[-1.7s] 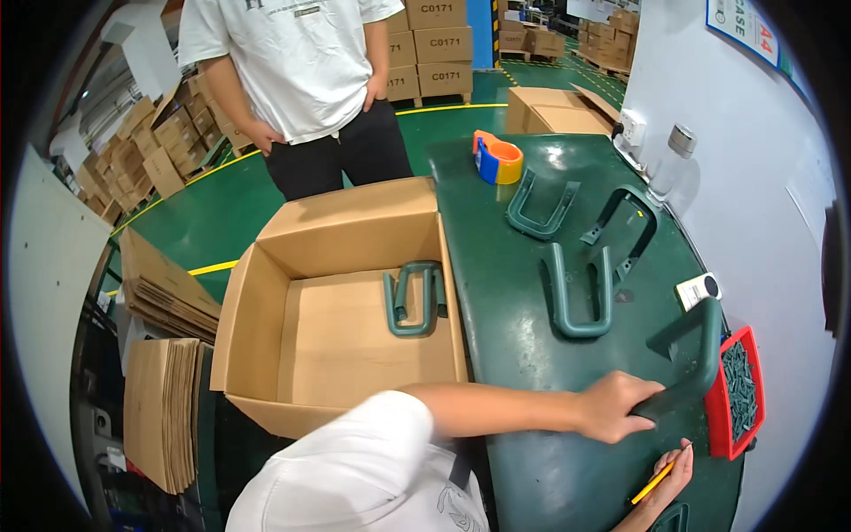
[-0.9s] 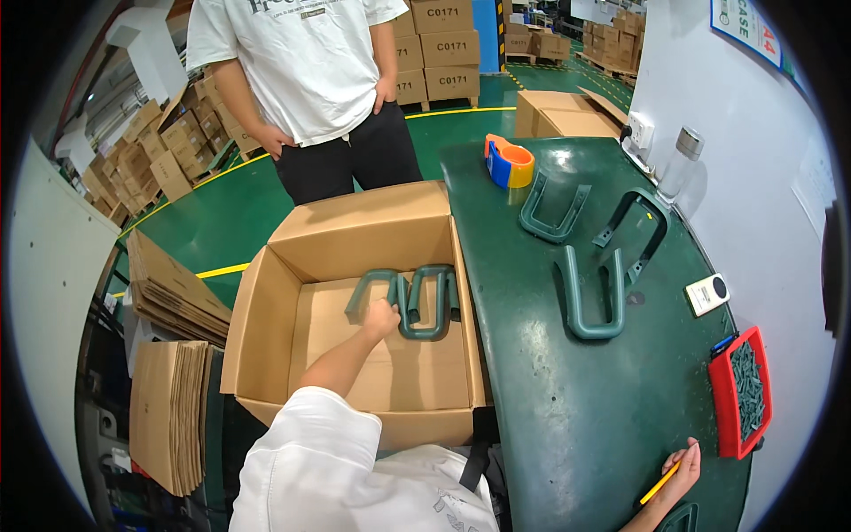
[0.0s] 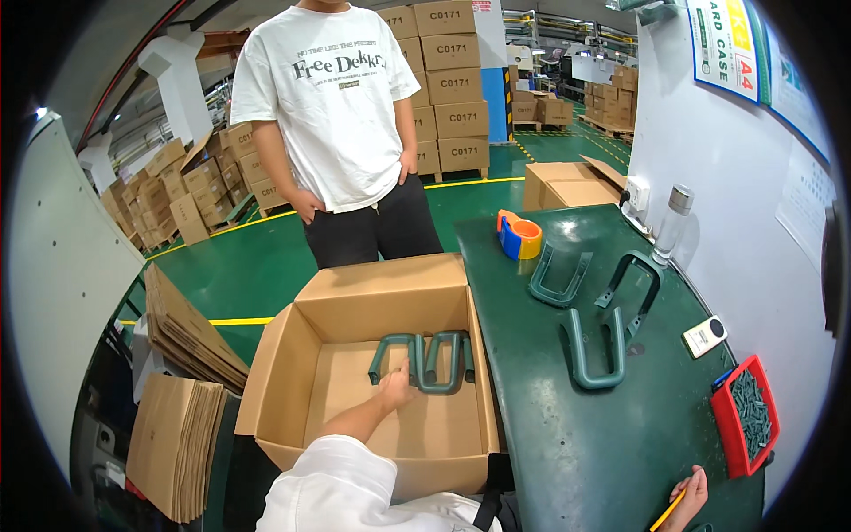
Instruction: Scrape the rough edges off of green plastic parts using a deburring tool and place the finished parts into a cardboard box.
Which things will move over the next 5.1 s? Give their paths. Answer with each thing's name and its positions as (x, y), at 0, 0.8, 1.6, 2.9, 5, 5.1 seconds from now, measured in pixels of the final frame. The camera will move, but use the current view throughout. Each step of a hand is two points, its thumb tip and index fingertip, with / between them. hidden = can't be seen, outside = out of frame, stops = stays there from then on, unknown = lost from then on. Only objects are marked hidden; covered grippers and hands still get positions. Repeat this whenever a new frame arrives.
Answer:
green U-shaped plastic part: outside outside (683, 435) (674, 436) (660, 403) (658, 402)
yellow-handled deburring knife: (669, 508) hidden (677, 499) (671, 486) (671, 500) (672, 498)
small wooden stick: hidden (541, 385) (653, 438) (648, 453) (647, 419) (648, 420)
left hand: (415, 392)/(404, 359) (524, 393)/(536, 390) (675, 409)/(672, 413) (656, 435)/(657, 427) (653, 388)/(653, 391) (654, 389)/(654, 393)
right hand: (696, 473)/(693, 466) outside (669, 476)/(681, 470) (676, 457)/(667, 465) (716, 473)/(690, 481) (717, 474)/(693, 481)

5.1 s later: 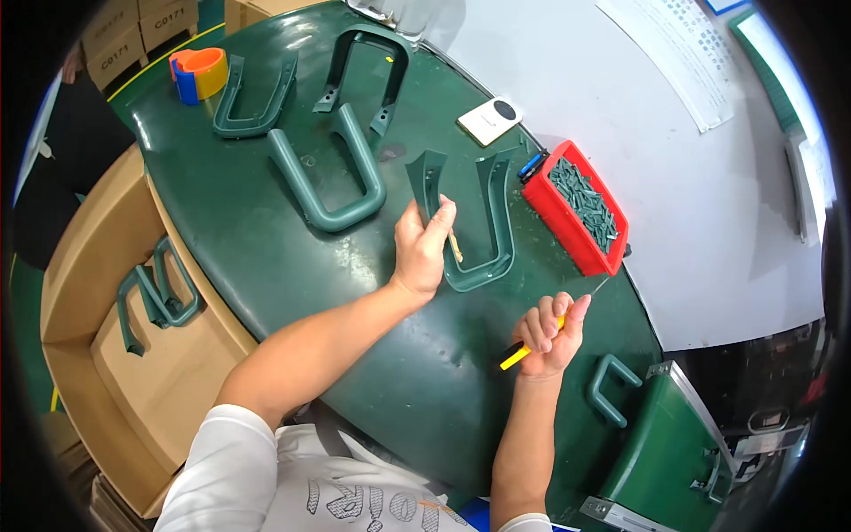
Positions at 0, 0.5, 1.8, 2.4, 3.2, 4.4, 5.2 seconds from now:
green U-shaped plastic part: (468, 239) (473, 236) (474, 231) (468, 249) (433, 274) (487, 186) (458, 171)
yellow-handled deburring knife: (540, 335) (520, 287) (532, 299) (682, 365) (493, 340) (533, 322) (535, 314)
small wooden stick: (455, 246) (456, 252) (453, 246) (448, 253) (481, 211) (484, 241) (495, 249)
left hand: (447, 203)/(449, 208) (448, 200)/(450, 218) (452, 210)/(451, 210) (446, 211)/(440, 211) (475, 253)/(489, 220) (482, 270)/(473, 255) (485, 290)/(485, 247)
right hand: (588, 295)/(561, 313) (502, 273)/(506, 252) (517, 273)/(518, 269) (684, 321)/(687, 320) (487, 296)/(467, 307) (511, 298)/(514, 302) (521, 298)/(511, 292)

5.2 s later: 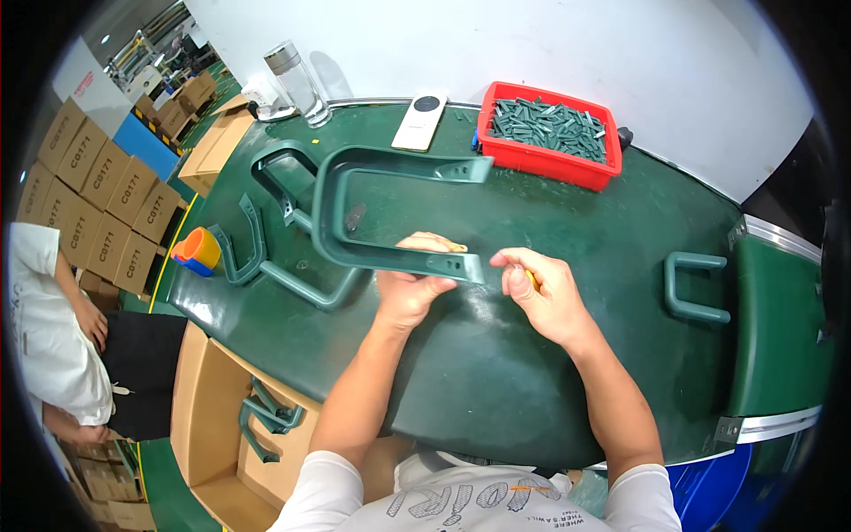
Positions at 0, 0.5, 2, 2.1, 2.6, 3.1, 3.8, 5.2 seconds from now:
green U-shaped plastic part: (372, 213) (364, 210) (449, 207) (452, 208) (454, 206) (455, 207) (450, 202) (393, 210)
yellow-handled deburring knife: (531, 278) (521, 290) (554, 266) (553, 265) (555, 266) (557, 263) (553, 265) (524, 291)
left hand: (461, 287)/(445, 250) (440, 287)/(431, 247) (505, 294)/(494, 260) (507, 292)/(492, 260) (504, 289)/(491, 258) (506, 288)/(491, 257) (497, 283)/(489, 254) (456, 292)/(454, 259)
right hand: (499, 274)/(500, 269) (490, 291)/(497, 290) (524, 257)/(522, 261) (524, 257)/(522, 262) (522, 255)/(524, 263) (523, 255)/(528, 263) (522, 256)/(524, 263) (499, 279)/(507, 303)

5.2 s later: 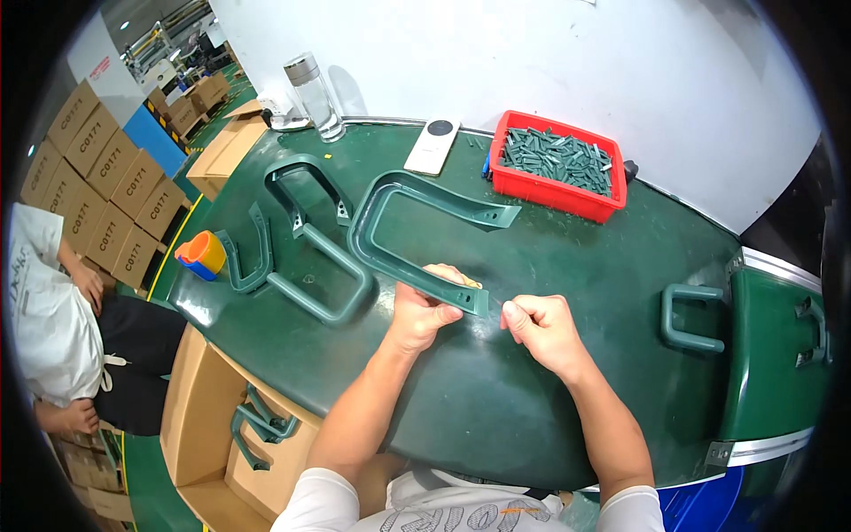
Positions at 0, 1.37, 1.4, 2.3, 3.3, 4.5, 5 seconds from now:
green U-shaped plastic part: (406, 233) (465, 227) (464, 233) (505, 294) (469, 315) (446, 305) (371, 316)
yellow-handled deburring knife: (527, 317) (574, 320) (573, 315) (574, 316) (547, 322) hidden (534, 318)
left hand: (462, 315)/(461, 283) (500, 313)/(495, 286) (505, 318)/(500, 290) (509, 316)/(503, 270) (514, 311)/(511, 279) (505, 295)/(495, 269) (464, 301)/(457, 269)
right hand: (504, 304)/(510, 327) (562, 261)/(557, 263) (571, 250)/(563, 251) (564, 264)/(567, 268) (529, 285)/(531, 291) (553, 277)/(544, 260) (507, 307)/(515, 310)

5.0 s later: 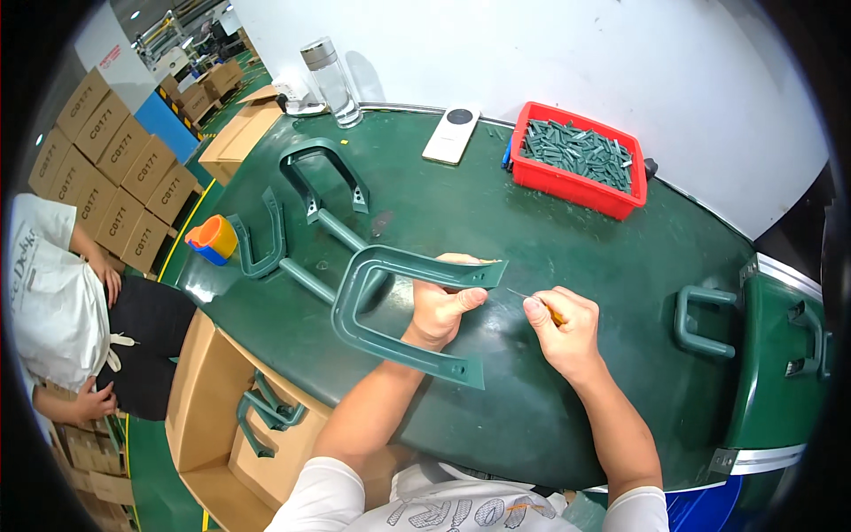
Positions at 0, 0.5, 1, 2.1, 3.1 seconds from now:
green U-shaped plastic part: (386, 306) (392, 309) (398, 314) (397, 317) (459, 324)
yellow-handled deburring knife: (552, 314) (549, 315) (554, 311) (553, 349) (559, 338)
small wooden stick: (477, 261) (485, 264) (491, 270) (500, 284) hidden
left hand: (482, 293)/(476, 261) (486, 298)/(478, 260) (493, 304)/(484, 267) (491, 321)/(488, 282) (525, 312)/(522, 287)
right hand: (525, 301)/(533, 305) (521, 301)/(528, 304) (528, 295)/(534, 301) (533, 297)/(531, 339) (538, 283)/(546, 306)

